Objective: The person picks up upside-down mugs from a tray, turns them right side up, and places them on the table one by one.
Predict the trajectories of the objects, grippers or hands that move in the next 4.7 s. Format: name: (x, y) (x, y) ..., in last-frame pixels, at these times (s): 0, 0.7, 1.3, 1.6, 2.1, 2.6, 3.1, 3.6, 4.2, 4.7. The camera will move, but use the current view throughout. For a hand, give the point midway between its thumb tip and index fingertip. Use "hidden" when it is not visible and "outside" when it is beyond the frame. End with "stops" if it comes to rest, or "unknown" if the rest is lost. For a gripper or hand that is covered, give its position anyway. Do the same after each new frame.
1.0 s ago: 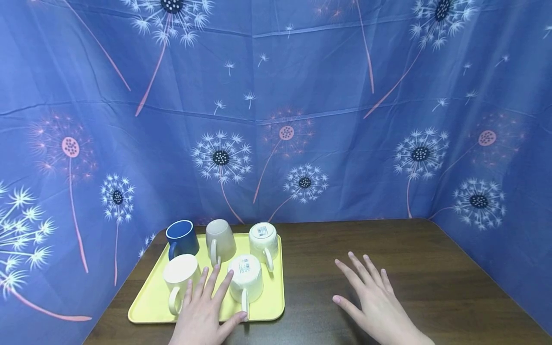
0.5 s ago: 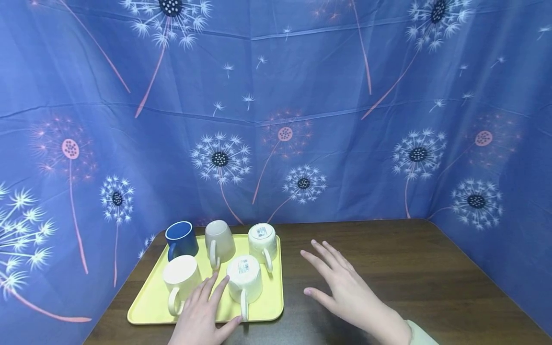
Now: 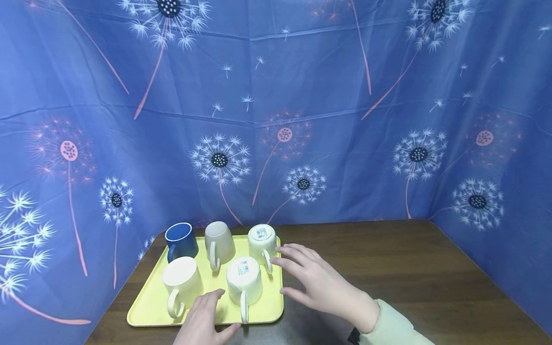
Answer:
wide white textured mug: (244, 281) (244, 281) (244, 281) (244, 281) (244, 281) (243, 279) (243, 280) (247, 285) (255, 288) (262, 293)
left hand: (237, 312) (245, 322) (249, 325) (251, 323) (250, 323) (250, 315) (243, 301) (242, 297) (249, 292) (256, 295)
right hand: (281, 279) (265, 284) (257, 293) (254, 294) (254, 292) (252, 290) (252, 287) (253, 282) (254, 278) (261, 279)

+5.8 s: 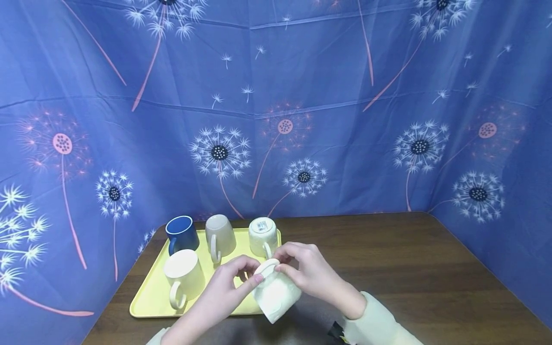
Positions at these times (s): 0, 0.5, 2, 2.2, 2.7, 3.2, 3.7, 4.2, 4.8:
wide white textured mug: (278, 294) (283, 292) (286, 293) (285, 294) (283, 295) (283, 297) (285, 298) (293, 293) (302, 269)
left hand: (268, 277) (276, 272) (291, 271) (292, 271) (296, 273) (299, 276) (305, 278) (311, 278) (304, 265)
right hand: (279, 269) (289, 268) (307, 276) (307, 276) (307, 280) (305, 287) (308, 295) (313, 296) (319, 278)

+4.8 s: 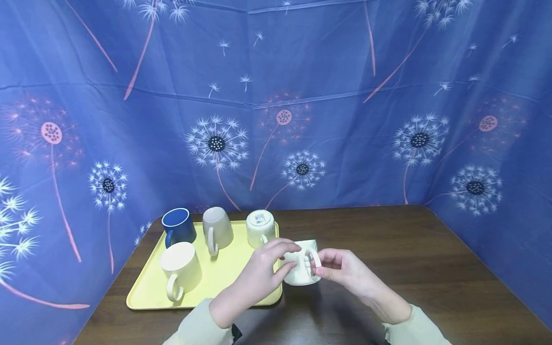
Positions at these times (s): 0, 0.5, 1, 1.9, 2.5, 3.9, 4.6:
wide white textured mug: (301, 264) (306, 243) (313, 227) (311, 219) stops
left hand: (303, 260) (280, 262) (241, 269) (196, 283) (163, 289) (176, 309) (185, 306)
right hand: (318, 272) (320, 257) (322, 244) (318, 236) (319, 232) (320, 245) (321, 248)

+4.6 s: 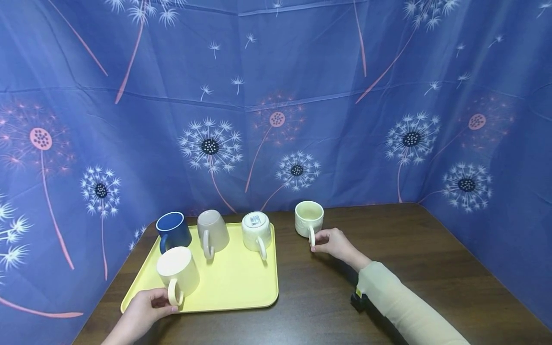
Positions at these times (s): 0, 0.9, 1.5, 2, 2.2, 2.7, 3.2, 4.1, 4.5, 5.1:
tall cream mug: (178, 271) (179, 268) (180, 265) (182, 266) (182, 267) (189, 269) (201, 266) (228, 257) (244, 259) (264, 267)
left hand: (180, 310) (180, 298) (181, 287) (178, 281) (178, 280) (182, 278) (194, 275) (223, 263) (239, 264) (261, 273)
right hand: (317, 249) (321, 242) (320, 238) (316, 245) (314, 247) (311, 250) (306, 247) (295, 254) (290, 253) (283, 256)

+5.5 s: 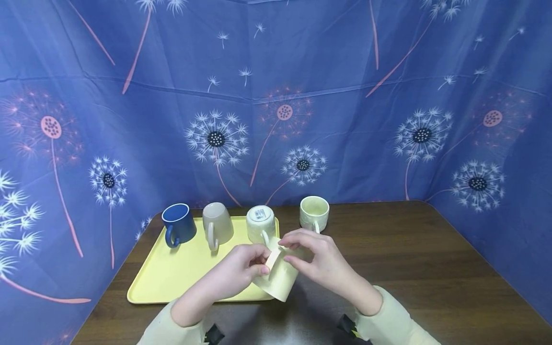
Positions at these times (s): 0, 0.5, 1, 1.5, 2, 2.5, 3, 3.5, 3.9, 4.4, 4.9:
tall cream mug: (278, 271) (285, 282) (290, 291) (295, 288) (298, 285) (296, 284) (292, 285) (289, 285) (286, 288) (287, 293) (287, 298)
left hand: (277, 273) (285, 280) (287, 286) (288, 280) (289, 276) (289, 271) (289, 271) (289, 269) (291, 269) (296, 273) (299, 277)
right hand: (287, 254) (290, 261) (292, 268) (300, 266) (306, 268) (308, 270) (307, 273) (307, 275) (305, 280) (301, 284) (303, 290)

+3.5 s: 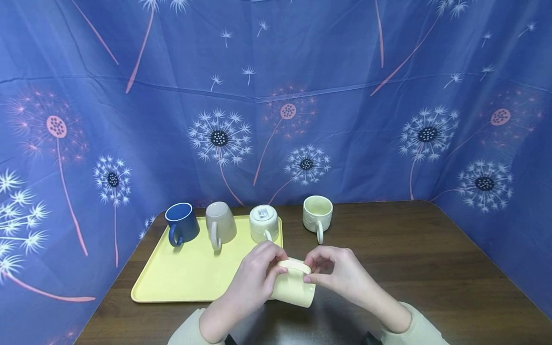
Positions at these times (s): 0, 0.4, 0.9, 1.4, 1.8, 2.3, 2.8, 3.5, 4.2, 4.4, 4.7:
tall cream mug: (292, 286) (290, 289) (290, 294) (290, 299) (295, 299) (300, 289) (310, 268) (335, 243) (352, 225) (355, 220) (358, 217)
left hand: (292, 269) (294, 269) (299, 274) (302, 278) (308, 278) (313, 271) (305, 260) (287, 248) (277, 241) stops
right hand: (310, 276) (308, 280) (305, 285) (306, 290) (311, 292) (318, 286) (333, 276) (358, 256) (372, 237) (374, 234) (374, 230)

